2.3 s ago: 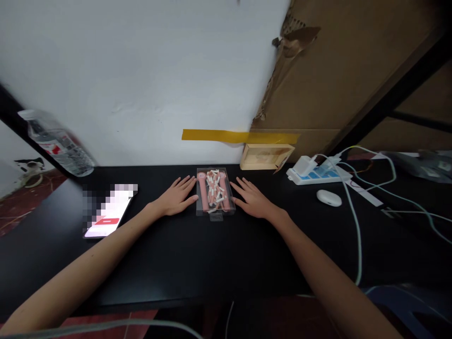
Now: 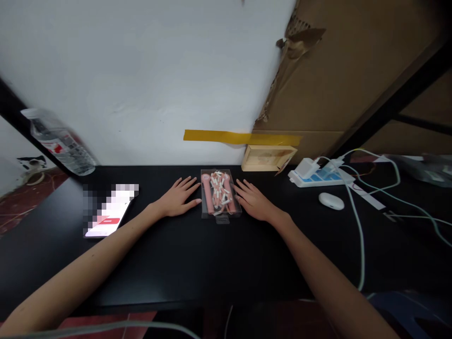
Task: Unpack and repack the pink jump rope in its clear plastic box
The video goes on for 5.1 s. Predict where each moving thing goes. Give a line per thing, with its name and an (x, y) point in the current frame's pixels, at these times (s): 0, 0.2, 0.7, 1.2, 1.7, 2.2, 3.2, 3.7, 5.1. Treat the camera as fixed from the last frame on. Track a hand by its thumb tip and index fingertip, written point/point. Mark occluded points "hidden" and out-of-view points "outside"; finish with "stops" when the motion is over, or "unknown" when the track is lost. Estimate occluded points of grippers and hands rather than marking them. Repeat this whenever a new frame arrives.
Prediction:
clear plastic box: (220, 193) (220, 193) (220, 193) (220, 193) (220, 193) (211, 194) (201, 197) stops
pink jump rope: (219, 192) (219, 192) (219, 192) (219, 192) (219, 192) (212, 192) (204, 198) stops
left hand: (201, 201)/(202, 184) (201, 200)/(200, 184) (200, 199)/(201, 185) (200, 197)/(200, 184) (200, 198)/(200, 184) (198, 196)/(201, 183) (208, 214)/(209, 184) (208, 212)/(208, 184) (213, 215)/(214, 184)
right hand: (236, 197)/(229, 184) (235, 198)/(231, 185) (236, 199)/(230, 185) (235, 198)/(230, 185) (235, 197)/(231, 185) (228, 205)/(232, 179) (226, 205)/(223, 184) (225, 224)/(223, 190) (225, 200)/(220, 192)

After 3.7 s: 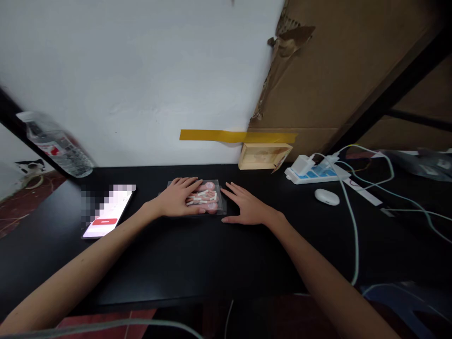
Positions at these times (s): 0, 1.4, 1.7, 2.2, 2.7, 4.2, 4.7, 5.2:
clear plastic box: (196, 196) (200, 196) (200, 196) (201, 195) (198, 195) (193, 189) (188, 187) (178, 173)
pink jump rope: (200, 197) (205, 197) (205, 197) (215, 195) (216, 196) (231, 191) (232, 190) (236, 191)
left hand: (205, 211)/(205, 183) (210, 214)/(211, 183) (210, 214)/(210, 183) (207, 213)/(208, 181) (199, 213)/(204, 180) (195, 203)/(197, 180) (186, 200)/(193, 182) (180, 180)/(174, 162)
right hand: (222, 222)/(220, 189) (222, 199)/(217, 191) (222, 197)/(218, 195) (234, 193)/(230, 194) (230, 213)/(226, 180) (239, 201)/(231, 179) (232, 201)/(226, 183) (241, 201)/(230, 184)

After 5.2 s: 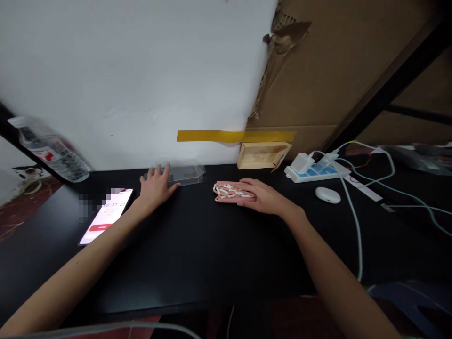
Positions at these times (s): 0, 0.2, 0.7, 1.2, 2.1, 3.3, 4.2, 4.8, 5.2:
clear plastic box: (177, 175) (187, 171) (205, 171) stops
pink jump rope: (236, 192) (225, 197) (214, 201) (214, 202) (212, 200) (208, 188) (205, 202) stops
left hand: (179, 182)/(172, 164) (177, 182)/(177, 171) (199, 193)/(203, 183) (203, 215)/(208, 190) (206, 214)/(204, 184) (211, 203)/(211, 194) (206, 200)/(222, 205) stops
right hand: (241, 202)/(229, 185) (232, 209)/(221, 189) (218, 214)/(209, 192) (222, 215)/(217, 184) (223, 213)/(224, 180) (218, 197)/(223, 171) (210, 166)/(188, 175) (207, 169)/(191, 175) (203, 174)/(187, 176)

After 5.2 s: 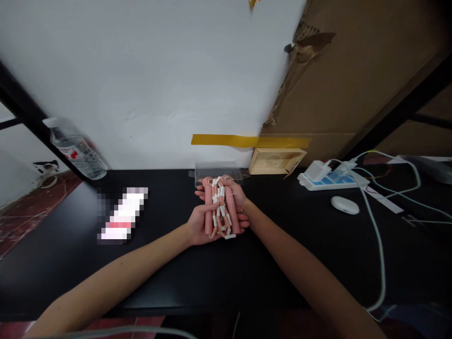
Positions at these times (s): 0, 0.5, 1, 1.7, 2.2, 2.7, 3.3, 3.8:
right hand: (217, 177)/(201, 178) (233, 168)/(201, 179) (230, 167)/(199, 185) (229, 167)/(201, 181) (231, 167)/(202, 183) (232, 168)/(200, 181) (234, 166)/(199, 177) (233, 164)/(204, 178)

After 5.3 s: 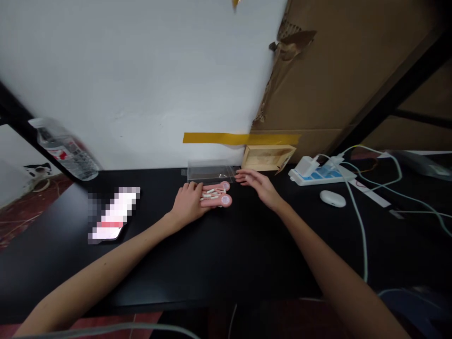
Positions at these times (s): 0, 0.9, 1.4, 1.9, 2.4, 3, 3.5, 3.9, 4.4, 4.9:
clear plastic box: (210, 172) (210, 172) (210, 172) (210, 172) (202, 178) (195, 179) (191, 184) (195, 189) (198, 193) (204, 193)
pink jump rope: (210, 196) (216, 200) (216, 200) (217, 201) (227, 201) (239, 199) (242, 196) (242, 195) (236, 194) (228, 195)
left hand: (212, 205)/(204, 188) (211, 205)/(214, 190) (212, 203)/(215, 192) (210, 201)/(213, 183) (188, 177)/(188, 176) (195, 184)/(191, 179) (194, 182)/(189, 169) (198, 200)/(199, 175) (199, 208)/(202, 179) (210, 209)/(207, 180)
right hand: (245, 176)/(237, 173) (218, 209)/(214, 188) (216, 210)/(216, 186) (214, 215)/(211, 192) (230, 212)/(221, 191) (235, 214)/(232, 190) (242, 209)/(239, 187) (246, 208)/(241, 185) (238, 208)/(235, 184) (238, 185)/(230, 176)

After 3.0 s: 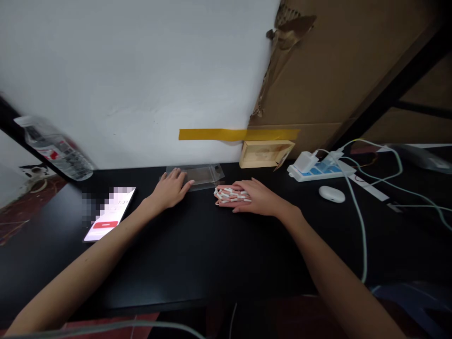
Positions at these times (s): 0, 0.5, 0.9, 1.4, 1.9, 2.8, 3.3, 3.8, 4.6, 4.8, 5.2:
clear plastic box: (192, 177) (188, 181) (192, 187) (195, 191) (201, 191) (199, 190) (199, 190) (198, 190) (199, 192) (200, 193) (201, 196)
pink jump rope: (236, 196) (239, 193) (240, 192) (233, 191) (225, 192) (220, 188) (213, 191) (209, 190) (207, 191) (206, 193) (206, 197)
left hand: (192, 182)/(188, 177) (191, 180)/(185, 166) (194, 198)/(195, 173) (195, 206)/(199, 176) (207, 207)/(203, 177) (205, 205)/(202, 177) (203, 204)/(200, 176) (203, 204)/(201, 176) (203, 205)/(202, 177) (204, 207)/(204, 179) (208, 207)/(207, 182)
right hand: (232, 211)/(230, 187) (239, 206)/(237, 184) (244, 205)/(238, 181) (236, 205)/(232, 181) (235, 182)/(227, 173) (232, 197)/(229, 176) (236, 209)/(233, 174) (228, 205)/(223, 178) (227, 207)/(224, 179) (223, 208)/(221, 180) (221, 211)/(219, 183)

